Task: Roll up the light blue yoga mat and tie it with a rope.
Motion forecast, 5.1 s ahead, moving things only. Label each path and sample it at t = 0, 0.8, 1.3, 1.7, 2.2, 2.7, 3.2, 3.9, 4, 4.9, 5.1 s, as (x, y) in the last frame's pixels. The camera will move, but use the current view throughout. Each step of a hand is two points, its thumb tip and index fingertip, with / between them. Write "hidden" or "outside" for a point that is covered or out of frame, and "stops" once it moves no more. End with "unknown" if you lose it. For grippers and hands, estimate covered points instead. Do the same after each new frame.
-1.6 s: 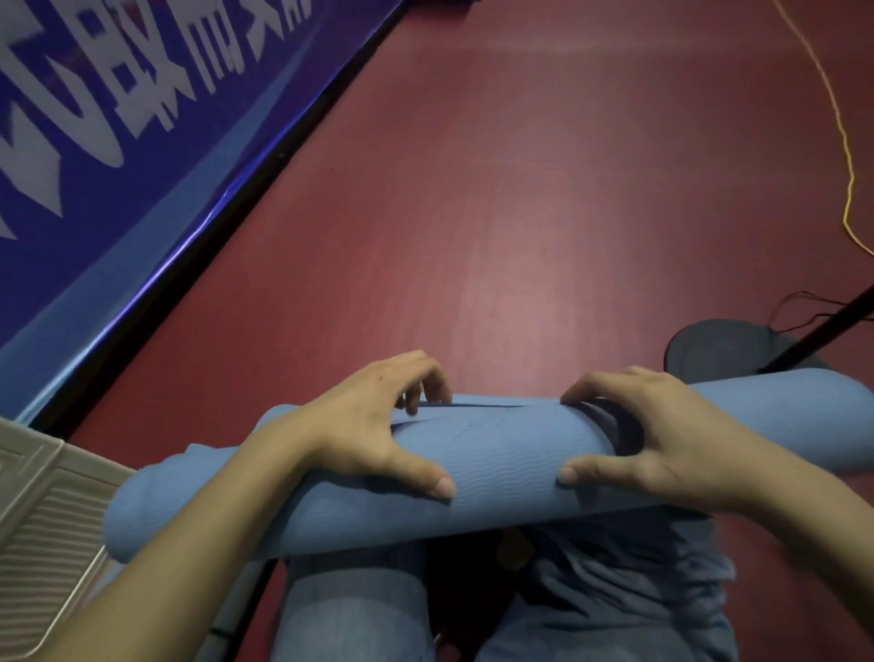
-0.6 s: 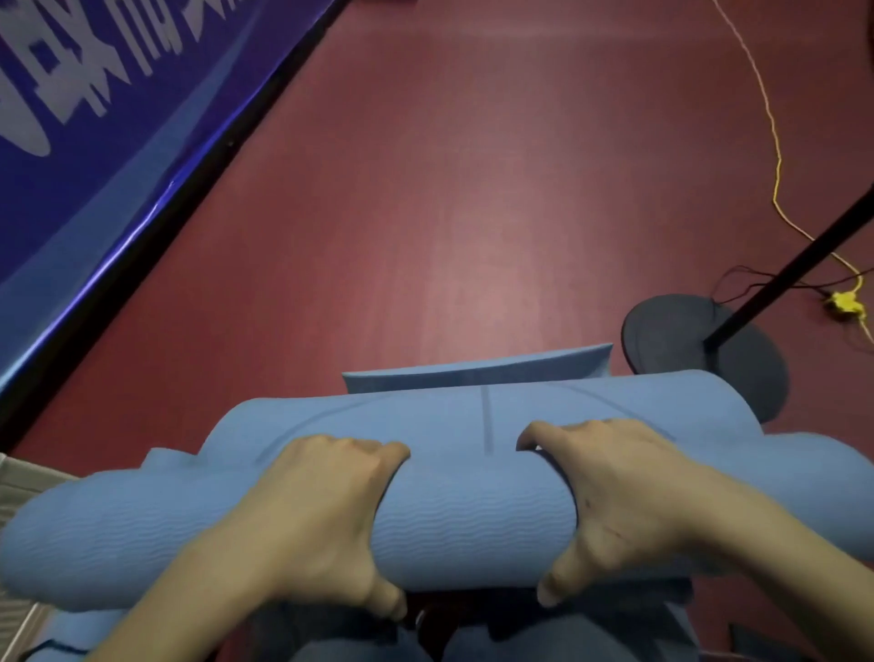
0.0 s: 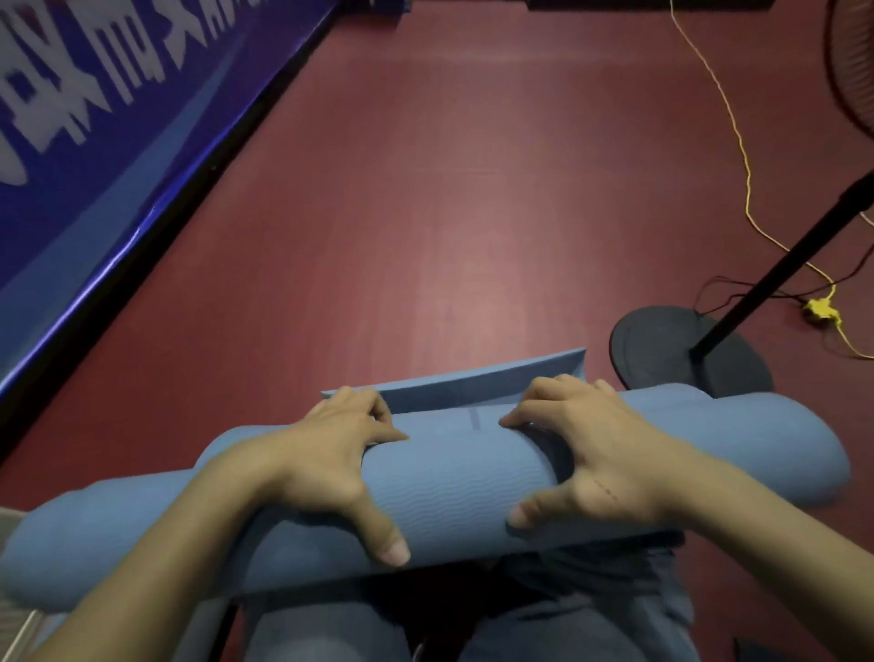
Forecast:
light blue yoga mat: (451, 494) (448, 451) (470, 503) (478, 509) (490, 452) (483, 450) (493, 542) (479, 450) (476, 441) (484, 518) (488, 501)
left hand: (401, 567)/(420, 465) (424, 540)/(392, 369) (417, 606)/(384, 494) (421, 619)/(407, 498) (423, 473)/(422, 404) (436, 541)/(410, 430) outside/(393, 535) (440, 450)/(412, 408) (448, 527)/(411, 387) (407, 618)/(383, 503) (408, 594)/(398, 495)
right hand: (506, 526)/(496, 429) (508, 520)/(498, 399) (541, 579)/(529, 456) (546, 594)/(512, 454) (548, 530)/(548, 406) (546, 523)/(511, 396) (590, 622)/(526, 484) (528, 395)/(557, 385) (520, 383)/(557, 387) (508, 427)/(586, 457) (508, 417)/(556, 459)

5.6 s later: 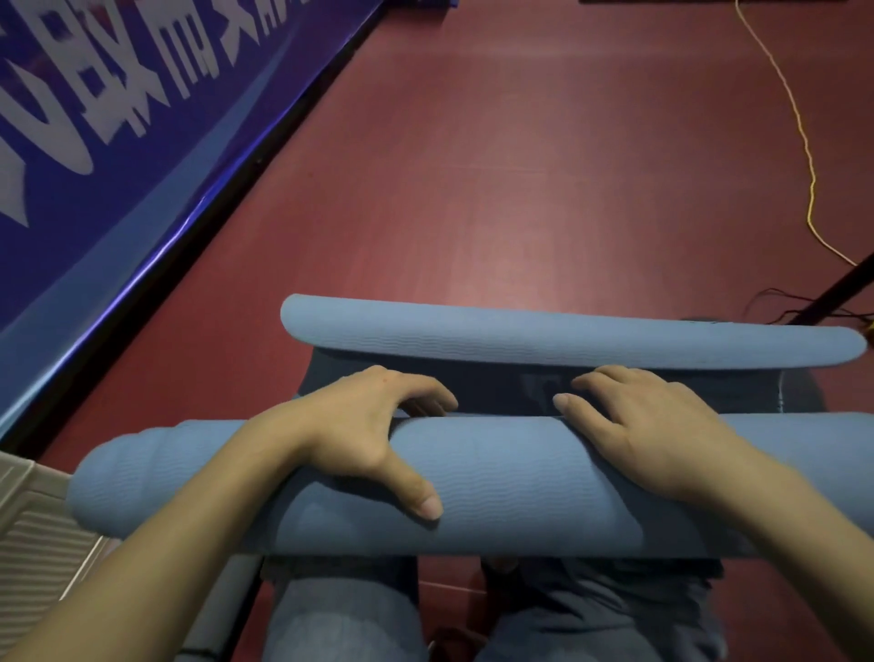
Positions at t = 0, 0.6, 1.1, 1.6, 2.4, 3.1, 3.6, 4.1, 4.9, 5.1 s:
light blue yoga mat: (508, 478) (508, 452) (518, 470) (521, 476) (528, 434) (528, 472) (606, 404) (545, 392) (482, 419) (473, 407)
left hand: (435, 516)/(459, 413) (463, 527)/(446, 393) (438, 559)/(427, 439) (433, 546)/(442, 458) (463, 476)/(448, 373) (421, 520)/(450, 438) (442, 454)/(419, 487) (367, 351)/(394, 345) (460, 490)/(460, 368) (457, 479)/(446, 371)
right hand: (561, 394)/(565, 391) (565, 377)/(598, 423) (550, 381)/(609, 429) (562, 369)/(594, 385) (578, 384)/(607, 417) (553, 454)/(580, 429) (519, 454)/(529, 362) (510, 430)/(547, 356) (507, 459)/(513, 320) (493, 434)/(519, 263)

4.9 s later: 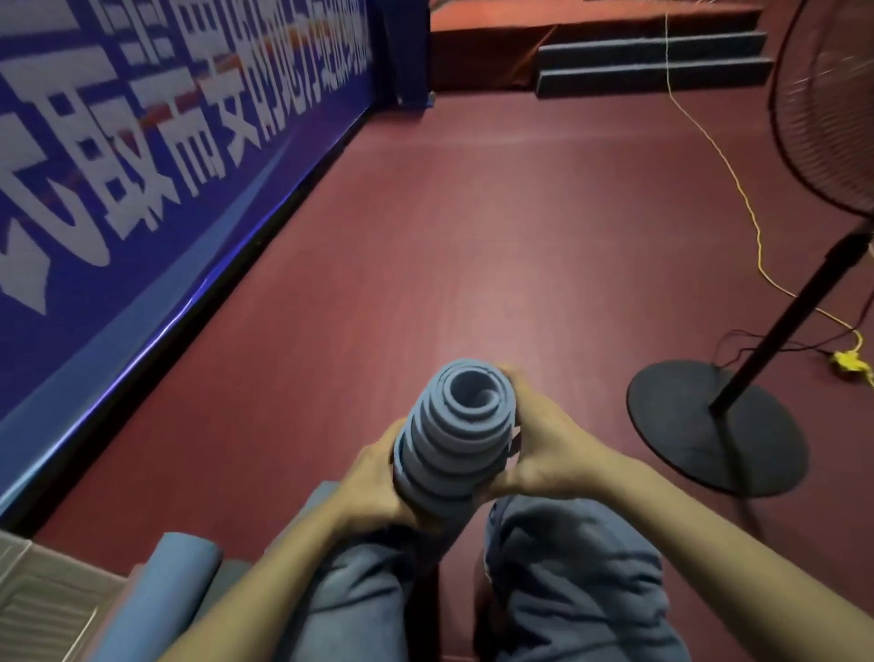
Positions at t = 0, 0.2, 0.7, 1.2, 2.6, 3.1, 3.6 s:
light blue yoga mat: (453, 457) (444, 445) (448, 443) (433, 450) (404, 465) (428, 463) (424, 471)
left hand: (439, 527)/(435, 414) (437, 517)/(424, 418) (473, 507)/(445, 409) (470, 518)/(413, 404) (467, 501)/(396, 407) (470, 518)/(378, 412) (468, 502)/(422, 424)
right hand: (475, 489)/(471, 368) (456, 463)/(468, 322) (459, 430)/(445, 361) (404, 462)/(415, 364) (378, 469)/(377, 389) (405, 473)/(422, 407) (398, 441)/(425, 404)

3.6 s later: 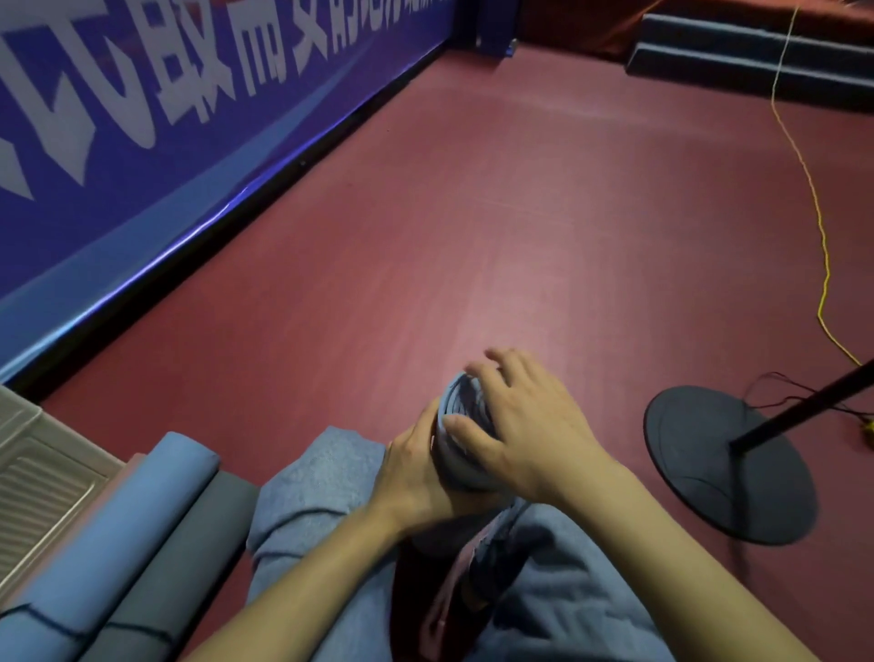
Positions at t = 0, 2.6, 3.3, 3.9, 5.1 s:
light blue yoga mat: (462, 450) hidden (381, 403) (423, 403) (433, 424)
black rope loop: hidden hidden (339, 451) (401, 442) (405, 463)

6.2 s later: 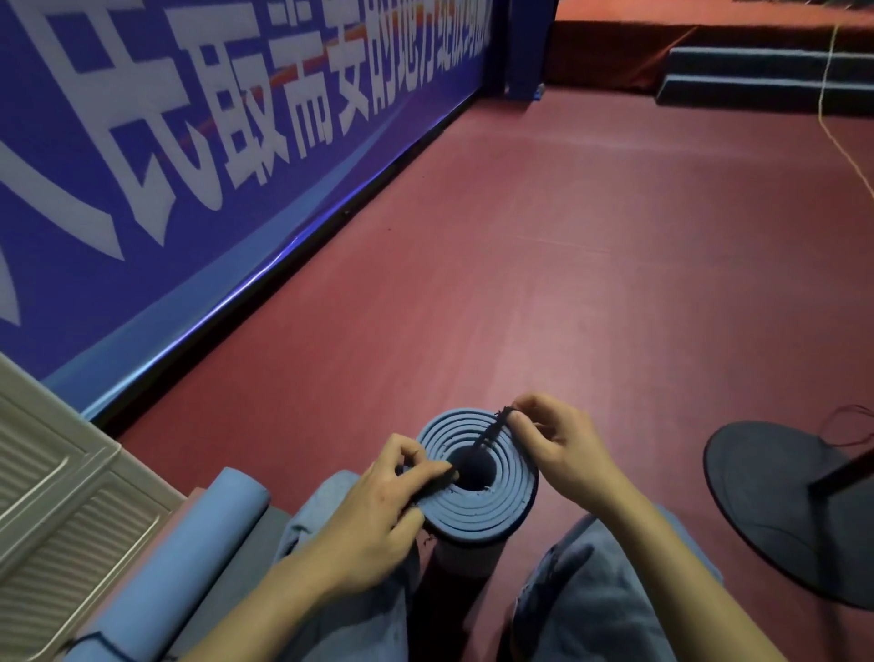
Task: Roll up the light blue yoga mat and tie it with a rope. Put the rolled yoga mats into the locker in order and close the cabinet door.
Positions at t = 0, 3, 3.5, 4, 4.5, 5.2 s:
light blue yoga mat: (472, 505) hidden (290, 534) outside hidden outside
black rope loop: (492, 437) hidden (345, 527) outside hidden outside

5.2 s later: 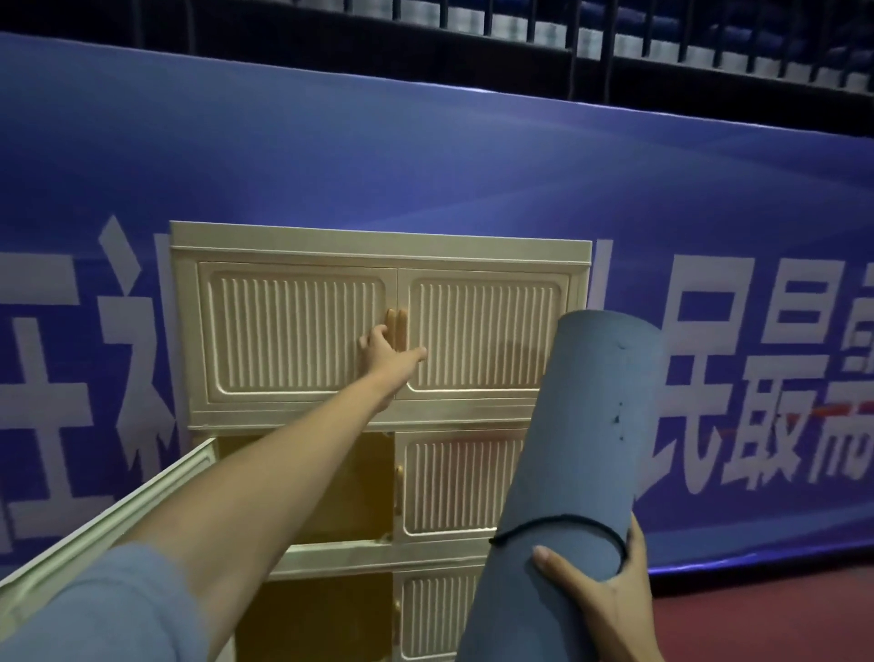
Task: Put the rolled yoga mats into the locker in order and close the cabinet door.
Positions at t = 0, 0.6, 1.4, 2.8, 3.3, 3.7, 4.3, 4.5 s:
light blue yoga mat: (563, 525) (485, 518) (373, 430) (375, 388) (400, 361) (415, 364) (410, 372) (412, 357)
black rope loop: (563, 520) (485, 521) (350, 371) (333, 334) (362, 354) (391, 361) (383, 366) (385, 350)
cream ribbed cabinet door, left-hinged: (298, 333) (169, 363) (190, 366) stops
cream ribbed cabinet door, right-hinged: (483, 334) (483, 334) (490, 339) (622, 361) stops
left hand: (422, 351)/(386, 330) (154, 431)/(96, 423) (334, 374)/(332, 405) (336, 332)/(314, 383) (372, 344)/(351, 367) (350, 365)/(322, 331) (360, 401)/(351, 340) (357, 373)/(358, 330)
right hand: (536, 573)/(611, 496) (462, 580)/(524, 460) (387, 341)/(409, 357) (602, 425)/(613, 417) (493, 379)/(476, 322) (487, 354)/(482, 347) (479, 378)/(484, 368) (490, 363)/(489, 352)

